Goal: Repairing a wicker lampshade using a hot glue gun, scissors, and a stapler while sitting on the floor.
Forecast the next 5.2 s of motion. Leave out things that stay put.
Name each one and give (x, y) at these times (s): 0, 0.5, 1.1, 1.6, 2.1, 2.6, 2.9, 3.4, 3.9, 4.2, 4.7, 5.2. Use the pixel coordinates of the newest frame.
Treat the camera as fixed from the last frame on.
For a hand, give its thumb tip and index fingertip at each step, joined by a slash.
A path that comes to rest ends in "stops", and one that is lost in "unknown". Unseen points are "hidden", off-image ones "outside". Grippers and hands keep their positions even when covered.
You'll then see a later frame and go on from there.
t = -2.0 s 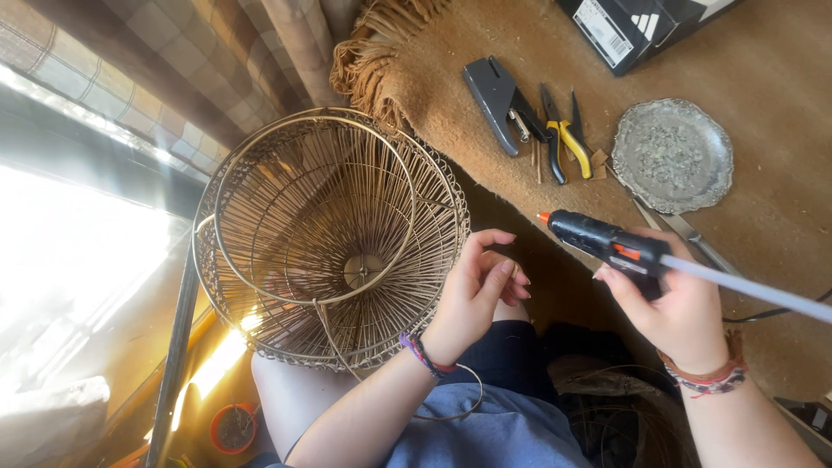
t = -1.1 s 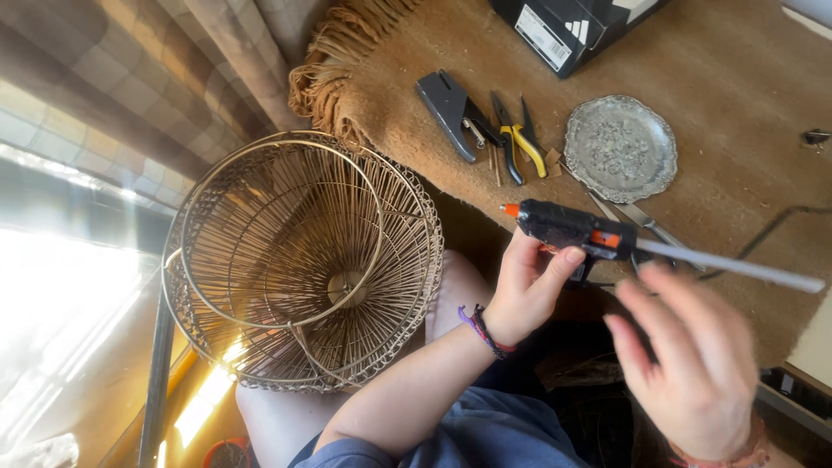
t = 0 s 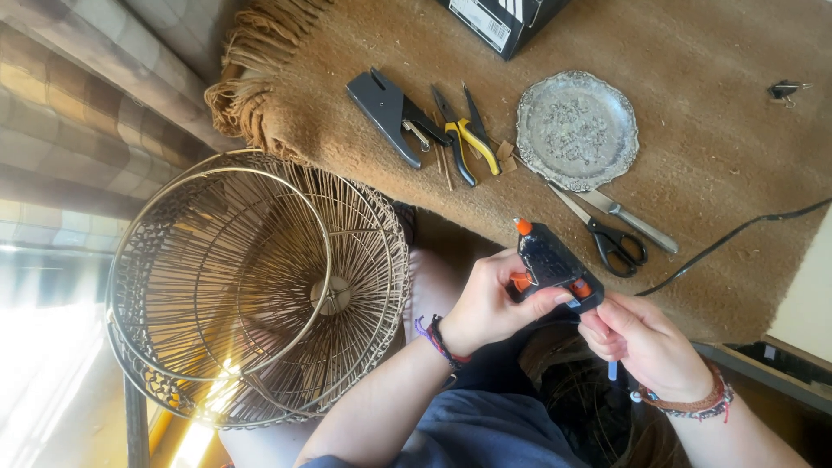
black hot glue gun: (556, 264) (570, 265) (599, 215) (633, 220) (631, 216) (605, 222) (598, 221) (606, 216) (594, 215) (593, 221) (594, 237) (583, 250)
small tan paper piece: hidden hidden hidden (564, 247) (550, 255) (548, 250) (551, 253) (545, 252) (541, 253) (535, 248) (496, 240) (495, 243)
left hand: (564, 301)/(565, 279) (576, 301)/(579, 281) (611, 240)/(600, 234) (546, 250)/(573, 210) (543, 265)/(532, 209) (547, 242)/(539, 244) (549, 248)/(543, 250) (553, 264)/(541, 251) (543, 263)/(534, 254) (530, 248)/(540, 267) (488, 241)/(491, 256) (485, 240)/(478, 254)
right hand: (601, 307)/(605, 336) (613, 306)/(613, 336) (593, 293)/(608, 251) (639, 242)/(633, 207) (580, 260)/(594, 216) (544, 261)/(560, 230) (548, 256)/(562, 235) (554, 255)/(573, 226) (545, 257)/(561, 226) (543, 249)/(556, 235) (602, 268)/(588, 239) (593, 275)/(592, 235)

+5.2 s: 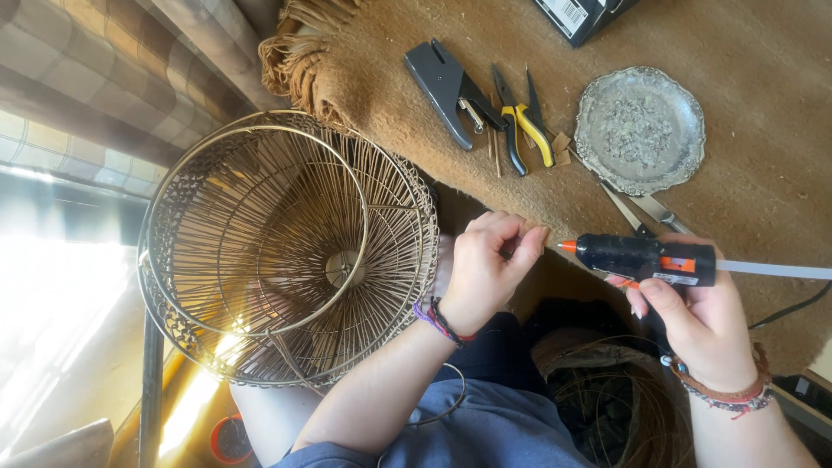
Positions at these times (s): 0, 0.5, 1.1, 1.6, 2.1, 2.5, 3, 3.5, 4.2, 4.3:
black hot glue gun: (641, 259) (634, 259) (637, 254) (635, 254) (625, 269) (633, 251) (654, 124) hidden hidden hidden
long wicker strand: (463, 387) (463, 387) (463, 387) (463, 387) (463, 387) (463, 387) (463, 387) (463, 387) (421, 373) (421, 373)
small tan paper piece: (551, 239) (553, 239) (551, 241) (551, 241) (549, 241) (552, 244) (488, 249) (304, 377) (308, 340) (311, 341)
left hand: (542, 235)/(530, 248) (548, 239)/(538, 246) (549, 242)/(539, 247) (549, 241)/(540, 246) (546, 241)/(538, 247) (553, 245)/(545, 251) (475, 247)/(489, 252) (294, 386)/(310, 374) (301, 344)/(312, 344) (304, 343)/(314, 345)
right hand: (648, 286)/(654, 245) (641, 282)/(653, 260) (642, 274)/(659, 260) (640, 275)/(658, 254) (623, 292)/(651, 261) (632, 272)/(654, 250) (669, 163)/(685, 120) (392, 345)/(382, 336) (328, 382)/(341, 392) (328, 383)/(342, 394)

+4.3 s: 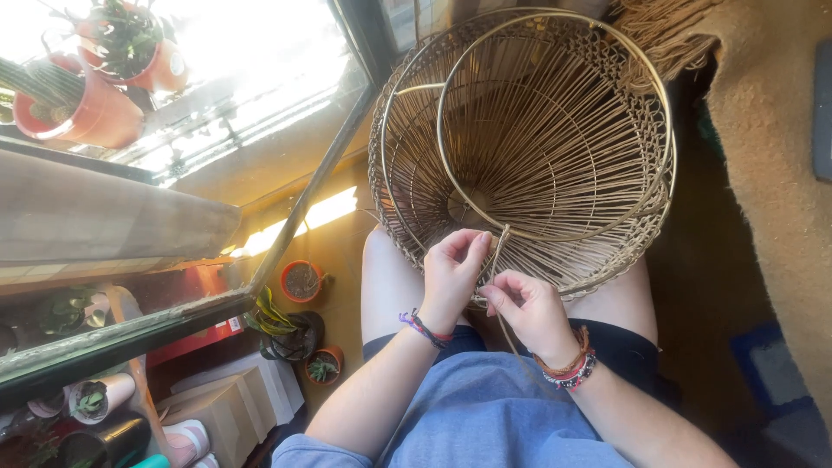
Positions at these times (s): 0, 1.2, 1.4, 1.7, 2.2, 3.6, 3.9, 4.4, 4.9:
long wicker strand: (503, 331) (486, 265) (487, 265) (487, 265) (488, 266) (481, 279) (482, 279) (498, 279) (608, 311)
small tan paper piece: (493, 242) (497, 242) (497, 240) (499, 237) (498, 237) (495, 243) (489, 240) (506, 239) (519, 213)
left hand: (486, 238)/(491, 247) (491, 239)/(499, 244) (487, 239)/(494, 240) (491, 238)/(492, 239) (491, 240)/(494, 241) (502, 250)/(494, 247) (496, 249)/(491, 246) (498, 244)/(503, 234) (517, 215)/(504, 221)
right hand: (483, 287)/(486, 305) (488, 288)/(492, 296) (488, 289)/(494, 296) (489, 290)/(494, 298) (489, 291)/(494, 299) (482, 296)/(487, 304) (487, 299)/(490, 309) (500, 297)/(505, 318) (548, 198)/(533, 212)

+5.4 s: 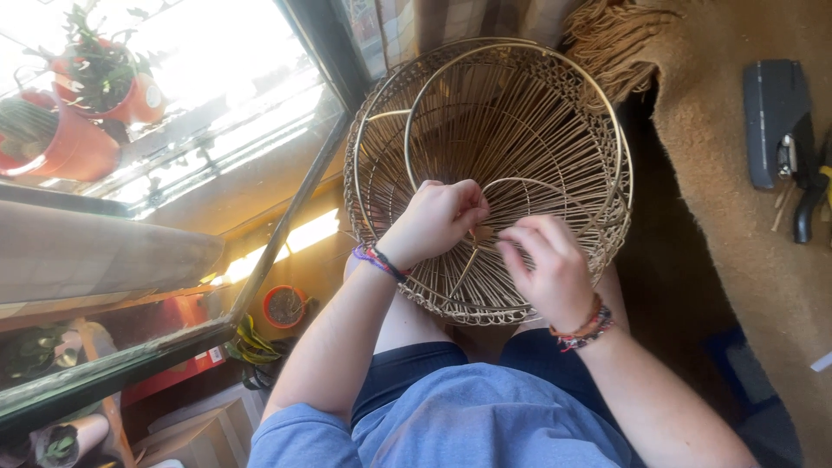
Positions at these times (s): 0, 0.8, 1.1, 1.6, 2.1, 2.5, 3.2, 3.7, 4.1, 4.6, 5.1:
black-handled scissors: hidden outside outside outside (588, 310) (550, 303) (560, 240) (511, 201) (519, 197) (556, 287) (536, 286)
wicker lampshade: (489, 179) (495, 176) (509, 174) (520, 177) (503, 174) (488, 169) (480, 172) (478, 171) (473, 172) (469, 178) (475, 173)
long wicker strand: (546, 186) (582, 236) (657, 307) (660, 319) (646, 255) (622, 248) (621, 210) (610, 237) (615, 224) (619, 194) (623, 189)
small tan paper piece: (481, 233) (512, 244) (524, 225) (535, 226) (518, 228) (510, 230) (510, 235) (510, 235) (509, 236) (508, 239) (508, 232)
left hand: (481, 214)/(472, 213) (504, 233)/(502, 233) (513, 210)/(509, 218) (532, 237)/(530, 218) (506, 220)/(509, 218) (496, 216)/(495, 214) (498, 219)/(500, 215) (496, 220)/(497, 206) (498, 221)/(498, 215) (491, 220)/(496, 215) (495, 217)/(501, 205)
right hand: (501, 241)/(502, 236) (599, 274)/(601, 264) (775, 374)/(786, 365) outside (586, 355)/(591, 312) (545, 343)/(543, 309) (536, 266)/(552, 241) (512, 239)/(515, 202) (515, 233)/(514, 205) (552, 313)/(550, 301) (527, 317)/(527, 307)

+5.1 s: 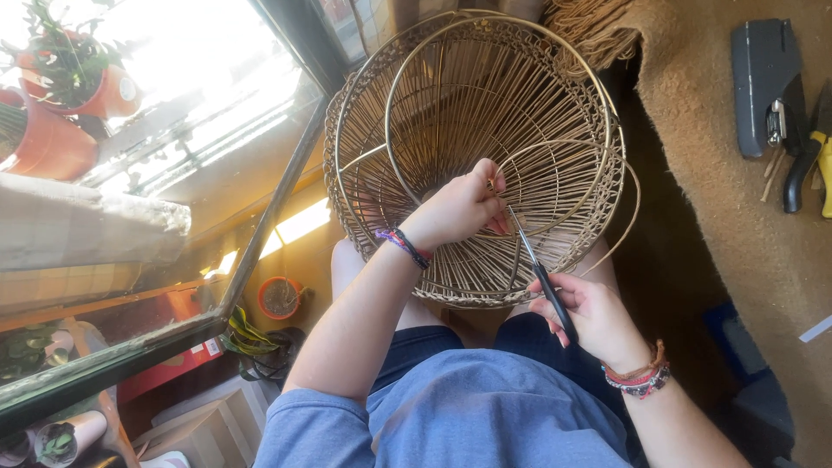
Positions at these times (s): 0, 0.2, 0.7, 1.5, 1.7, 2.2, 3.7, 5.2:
black-handled scissors: (541, 273) (538, 269) (536, 267) (535, 268) (534, 266) (533, 263) (637, 289) (822, 143)
long wicker strand: (629, 169) (630, 169) (632, 166) (634, 169) (632, 169) (629, 167) (629, 203) (650, 184)
left hand: (497, 203)/(503, 191) (497, 203)/(502, 191) (497, 204)/(503, 190) (496, 205)/(503, 191) (495, 205)/(501, 189) (491, 205)/(500, 184) (511, 176)/(525, 132) (731, 369)/(806, 328)
right hand: (533, 305)/(533, 294) (530, 298)/(530, 290) (526, 299)/(529, 287) (522, 301)/(526, 286) (521, 296)/(526, 284) (520, 294)/(525, 281) (628, 338)/(625, 290) outside

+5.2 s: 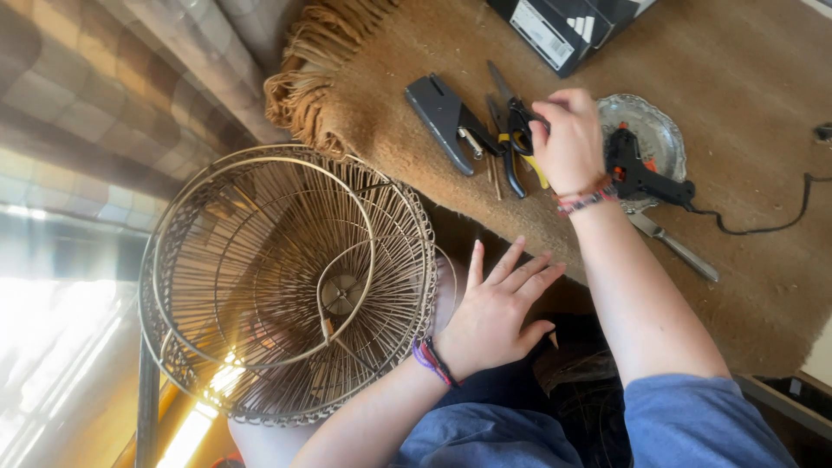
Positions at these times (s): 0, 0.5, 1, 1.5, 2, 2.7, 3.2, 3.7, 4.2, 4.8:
black hot glue gun: (632, 169) (634, 164) (652, 185) (515, 253) (419, 272) (404, 284) (408, 280) (410, 278) (413, 275) (418, 266)
black-handled scissors: (515, 112) (505, 95) stops
long wicker strand: (390, 229) (390, 229) (390, 229) (390, 229) (391, 244) (397, 223) (419, 221) (421, 215) (419, 213) (414, 215)
small tan paper piece: (328, 328) (328, 328) (328, 328) (328, 328) (342, 323) (364, 316) (379, 308) (383, 305) stops
left hand: (548, 327)/(561, 266) (512, 327)/(517, 337) (524, 355)/(541, 292) (284, 329)/(296, 312) (332, 316)/(328, 319) (347, 299)/(349, 308) (370, 290)/(373, 294) stops
right hand: (535, 124)/(533, 108) (656, 199)/(664, 161) (661, 197)/(676, 201) (544, 256)/(538, 269) (446, 270)/(461, 280) (437, 287)/(431, 276) (435, 283)/(432, 272) (434, 285)/(435, 264) (436, 279)/(440, 264) (442, 269)/(443, 259)

